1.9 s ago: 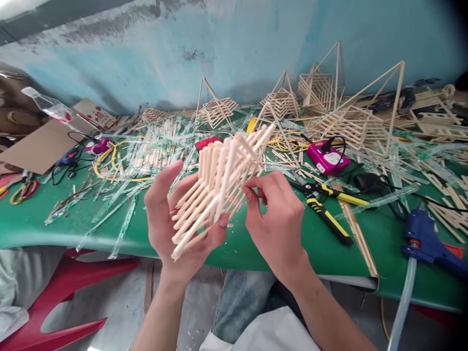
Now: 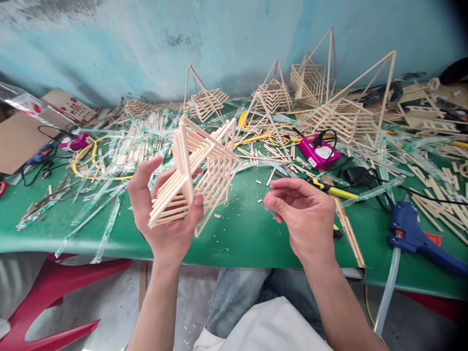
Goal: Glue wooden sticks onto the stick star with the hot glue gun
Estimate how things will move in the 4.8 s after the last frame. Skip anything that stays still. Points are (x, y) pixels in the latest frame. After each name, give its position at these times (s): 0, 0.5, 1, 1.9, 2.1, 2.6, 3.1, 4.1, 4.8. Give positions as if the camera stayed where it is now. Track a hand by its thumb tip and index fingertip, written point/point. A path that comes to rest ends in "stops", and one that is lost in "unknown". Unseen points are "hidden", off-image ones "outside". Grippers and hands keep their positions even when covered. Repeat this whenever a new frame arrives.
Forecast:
layered wooden stick star: (196, 175) (192, 173) (190, 170) (184, 148) (189, 145) (191, 143) (179, 154) (180, 150) (186, 159)
left hand: (213, 198)/(166, 161) (206, 197)/(162, 162) (206, 196)/(164, 161) (170, 161)/(178, 157) (174, 158)/(181, 152) (174, 159)/(186, 154) (161, 167)/(172, 161) (169, 185)/(186, 172) (185, 188)/(178, 170)
right hand: (260, 196)/(271, 185) (259, 193)/(262, 192) (273, 180)/(285, 210) (253, 195)/(260, 189) (249, 191)/(243, 193) (223, 198)/(228, 206) (272, 184)/(272, 185) (248, 190)/(249, 195) (260, 192)/(256, 200)

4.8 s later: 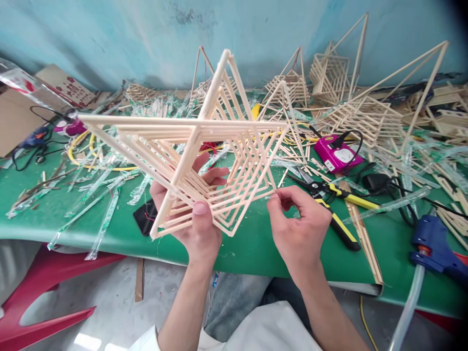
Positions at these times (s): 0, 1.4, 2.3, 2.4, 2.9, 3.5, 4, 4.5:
layered wooden stick star: (201, 156) (242, 183) (230, 185) (220, 183) (238, 193) (238, 209) (236, 208) (214, 193)
left hand: (201, 193)/(189, 168) (254, 217)/(211, 179) (225, 204)/(195, 178) (214, 201)/(185, 175) (237, 228)/(200, 188) (251, 253)/(215, 215) (232, 233)/(213, 209) (228, 213)/(195, 188)
right hand: (278, 197)/(273, 206) (261, 185)/(254, 176) (330, 178)/(318, 202) (358, 183)/(339, 206) (267, 197)/(260, 179) (256, 189)/(251, 200) (324, 205)/(298, 233) (343, 191)/(331, 201)

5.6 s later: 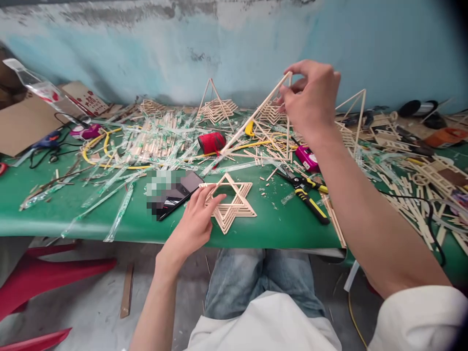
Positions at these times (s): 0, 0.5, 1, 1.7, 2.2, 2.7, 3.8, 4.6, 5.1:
layered wooden stick star: (230, 202) (234, 199) (220, 194) (226, 223) (243, 205) (245, 197) (258, 198) stops
wooden stick pyramid frame: hidden hidden (330, 113) (238, 196) (246, 195) (253, 187) (261, 186) stops
left hand: (205, 217)/(225, 197) (233, 209)/(230, 208) (216, 204)/(209, 203) (219, 241)/(223, 242) (240, 216)/(242, 215) (256, 205)/(259, 202) (247, 210)/(245, 197) (241, 200)/(243, 189) (241, 198)/(242, 188)

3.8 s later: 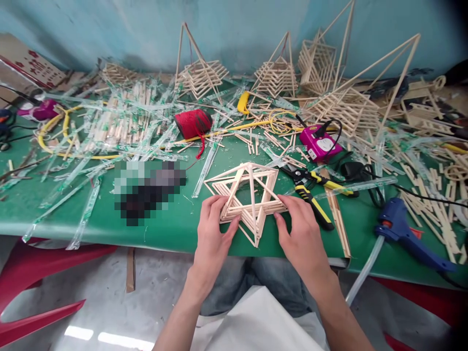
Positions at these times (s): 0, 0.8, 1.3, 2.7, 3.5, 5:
layered wooden stick star: (247, 200) (248, 199) (248, 200) (244, 190) (245, 200) (242, 192)
wooden stick pyramid frame: (249, 190) (250, 189) (251, 189) (249, 189) (253, 196) (249, 180)
left hand: (234, 214)/(231, 199) (226, 201)/(229, 189) (226, 200)/(228, 187) (220, 189)/(223, 171) (226, 216)/(222, 177) (220, 207)/(206, 158)
right hand: (279, 212)/(276, 197) (272, 217)/(270, 206) (273, 220)/(269, 211) (271, 202)/(264, 193) (266, 219)/(271, 195) (270, 212)/(273, 192)

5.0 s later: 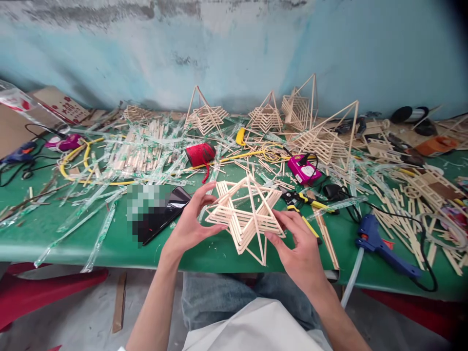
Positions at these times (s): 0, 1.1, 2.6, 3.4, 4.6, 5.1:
layered wooden stick star: (245, 213) (246, 223) stops
wooden stick pyramid frame: (250, 203) (250, 217) stops
red thread spool: (200, 154) (201, 141) (156, 130) (186, 128) (188, 161) (171, 158)
left hand: (227, 226)/(216, 186) (206, 151)/(202, 137) (172, 126)/(161, 121) (193, 113)/(192, 108) (179, 148)/(198, 143) (166, 147)/(183, 143)
right hand: (268, 229)/(269, 212) (293, 243)/(290, 230) (296, 113)/(292, 136) (231, 138)/(244, 159) (294, 83)/(309, 118) (400, 63)/(423, 94)

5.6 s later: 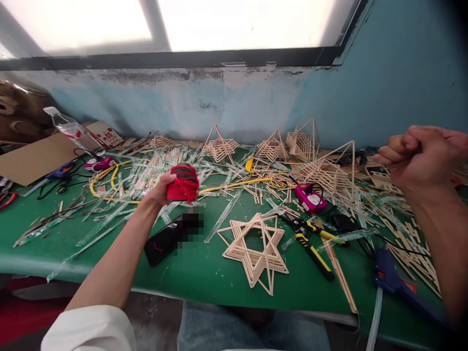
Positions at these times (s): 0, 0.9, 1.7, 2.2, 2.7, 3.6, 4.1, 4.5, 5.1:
yellow utility knife: (249, 165) (249, 165) (249, 165) (249, 168) (251, 148) (260, 187) (248, 186) (256, 182) (242, 215)
right hand: (392, 135)/(416, 153) (283, 67)/(260, 100) (312, 132)/(312, 155) (242, 162)/(245, 158) (245, 158)/(249, 153) (246, 196)/(258, 190) (235, 198)/(243, 192) (233, 196)/(237, 181) (228, 230)/(239, 221)

